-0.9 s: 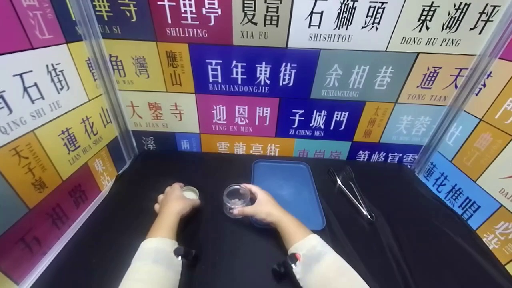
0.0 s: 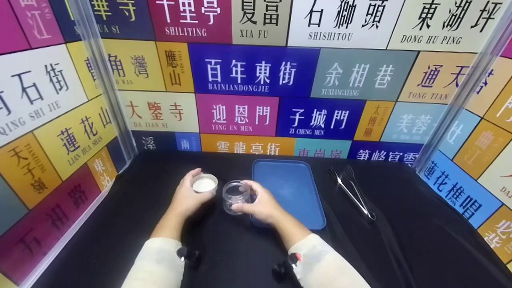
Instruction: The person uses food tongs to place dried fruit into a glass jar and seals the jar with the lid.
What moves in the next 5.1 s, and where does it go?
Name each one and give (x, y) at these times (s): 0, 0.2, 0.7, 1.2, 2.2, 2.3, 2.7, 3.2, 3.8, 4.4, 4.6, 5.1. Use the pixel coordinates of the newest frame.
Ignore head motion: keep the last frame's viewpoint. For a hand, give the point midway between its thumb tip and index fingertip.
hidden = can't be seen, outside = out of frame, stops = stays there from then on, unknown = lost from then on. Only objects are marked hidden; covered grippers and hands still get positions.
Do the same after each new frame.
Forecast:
small clear glass jar: (236, 197) (238, 194) (242, 187) (243, 185) (246, 187) (246, 188) (247, 189) (247, 190) stops
white round jar lid: (204, 184) (207, 185) (211, 184) (215, 177) (232, 181) (232, 181) (234, 184) (234, 187) (235, 189) stops
left hand: (213, 177) (215, 178) (217, 179) (222, 172) (239, 174) (240, 176) (242, 179) (241, 181) (241, 181) (241, 178) (243, 181) (242, 186)
right hand: (242, 190) (244, 186) (247, 181) (249, 180) (244, 184) (244, 184) (244, 185) (243, 188) stops

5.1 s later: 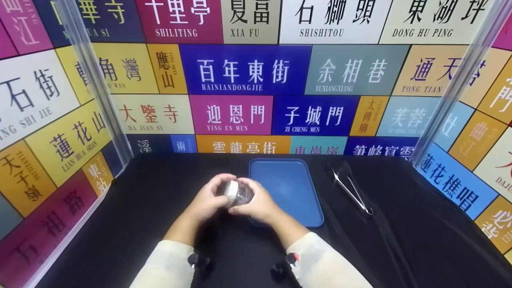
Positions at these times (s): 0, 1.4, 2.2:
left hand: (238, 186) (230, 177) (234, 181)

